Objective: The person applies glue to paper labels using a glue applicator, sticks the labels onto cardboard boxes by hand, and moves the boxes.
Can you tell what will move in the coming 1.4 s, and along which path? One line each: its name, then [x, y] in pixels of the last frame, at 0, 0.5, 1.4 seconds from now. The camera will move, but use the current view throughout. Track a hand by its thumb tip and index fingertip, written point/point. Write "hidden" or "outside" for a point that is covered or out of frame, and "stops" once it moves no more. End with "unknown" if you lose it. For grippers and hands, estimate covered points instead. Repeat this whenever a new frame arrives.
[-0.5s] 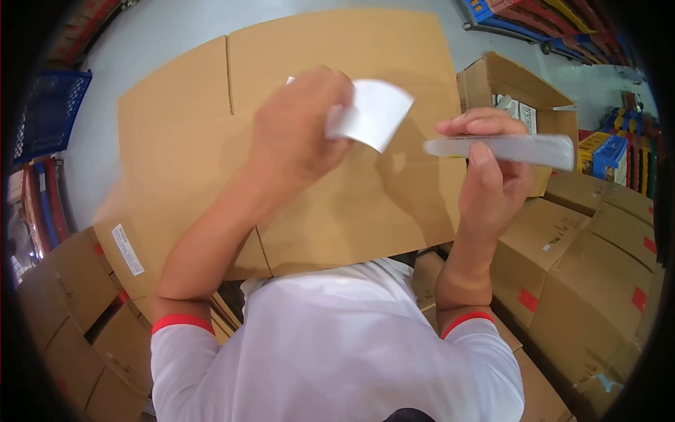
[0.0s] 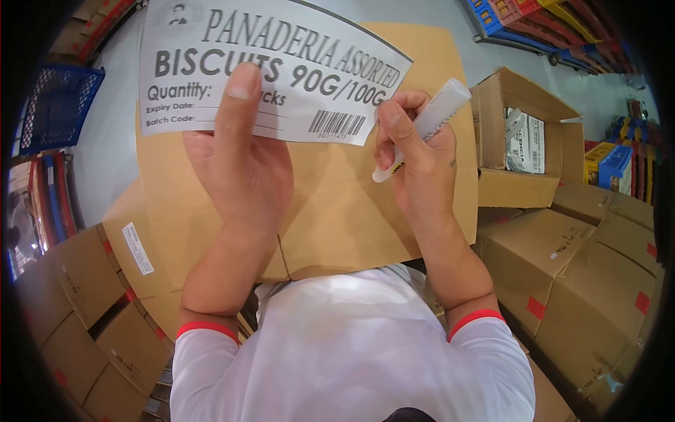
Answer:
white printed biscuit label: [276, 76] [384, 122] [383, 141]
translucent glue applicator tube: [424, 127] [490, 122] [463, 131]
left hand: [227, 82]/[223, 42] [329, 130]/[315, 125] [337, 148]/[330, 104]
right hand: [383, 105]/[382, 104] [453, 119]/[458, 122] [438, 131]/[461, 118]

